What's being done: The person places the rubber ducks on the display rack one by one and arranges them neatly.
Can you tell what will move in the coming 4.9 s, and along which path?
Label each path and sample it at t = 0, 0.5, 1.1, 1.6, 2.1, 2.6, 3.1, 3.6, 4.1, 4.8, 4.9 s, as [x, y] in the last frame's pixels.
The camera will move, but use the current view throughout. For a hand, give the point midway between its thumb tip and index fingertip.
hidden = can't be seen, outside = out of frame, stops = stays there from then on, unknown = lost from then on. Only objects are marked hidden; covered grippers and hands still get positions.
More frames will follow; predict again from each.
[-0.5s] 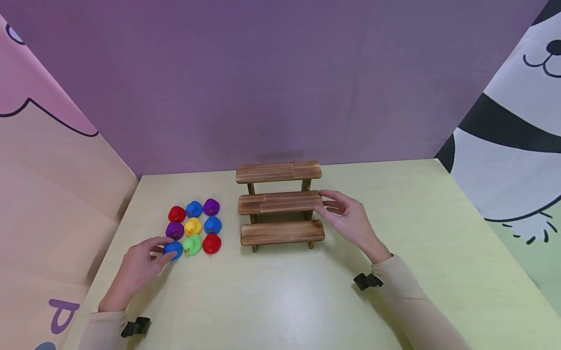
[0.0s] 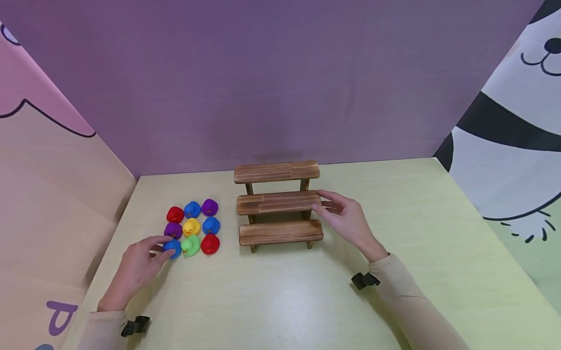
blue rubber duck: [173, 250] [176, 238] [187, 226] [195, 213] [207, 206] [218, 203] [231, 197] [246, 190] [260, 184] [279, 172] [281, 171]
left hand: [188, 244] [193, 233] [203, 221] [210, 211] [221, 202] [232, 198] [242, 194] [259, 185] [273, 178] [293, 168] [295, 167]

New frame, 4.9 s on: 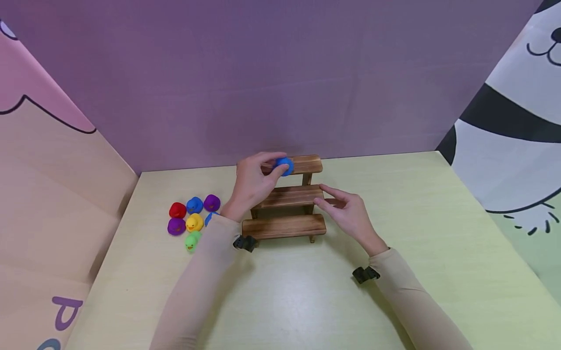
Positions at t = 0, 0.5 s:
blue rubber duck: [284, 166] [295, 160]
left hand: [298, 162] [309, 155]

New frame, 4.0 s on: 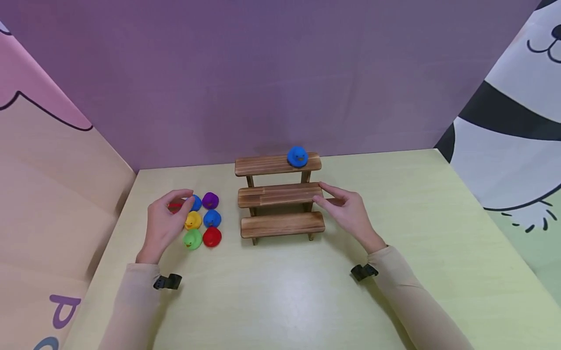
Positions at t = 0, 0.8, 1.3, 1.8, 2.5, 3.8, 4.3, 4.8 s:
purple rubber duck: [175, 225] [175, 225] [175, 224] [175, 224] [174, 220] [189, 195] [200, 187] [210, 181]
left hand: [207, 195] [187, 215] [191, 219] [191, 219] [188, 213] [201, 190] [212, 183] [222, 176]

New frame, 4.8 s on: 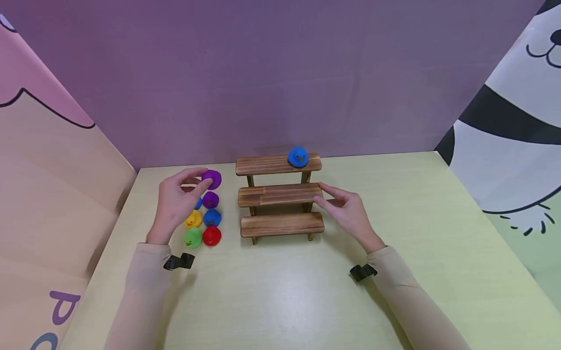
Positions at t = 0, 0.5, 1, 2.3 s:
purple rubber duck: [211, 180] [219, 174] [233, 166] [272, 159]
left hand: [223, 176] [231, 170] [243, 163] [284, 155]

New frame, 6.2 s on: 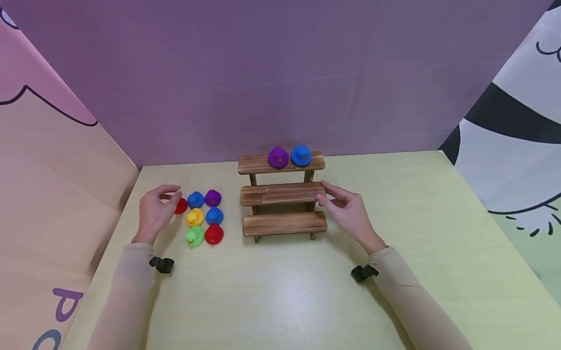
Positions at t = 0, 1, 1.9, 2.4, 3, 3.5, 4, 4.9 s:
red rubber duck: [180, 206] [178, 206] [177, 202] [181, 194] [190, 187] [193, 184] [206, 179] [228, 164]
left hand: [195, 190] [194, 202] [191, 197] [195, 189] [202, 182] [206, 180] [218, 176] [241, 161]

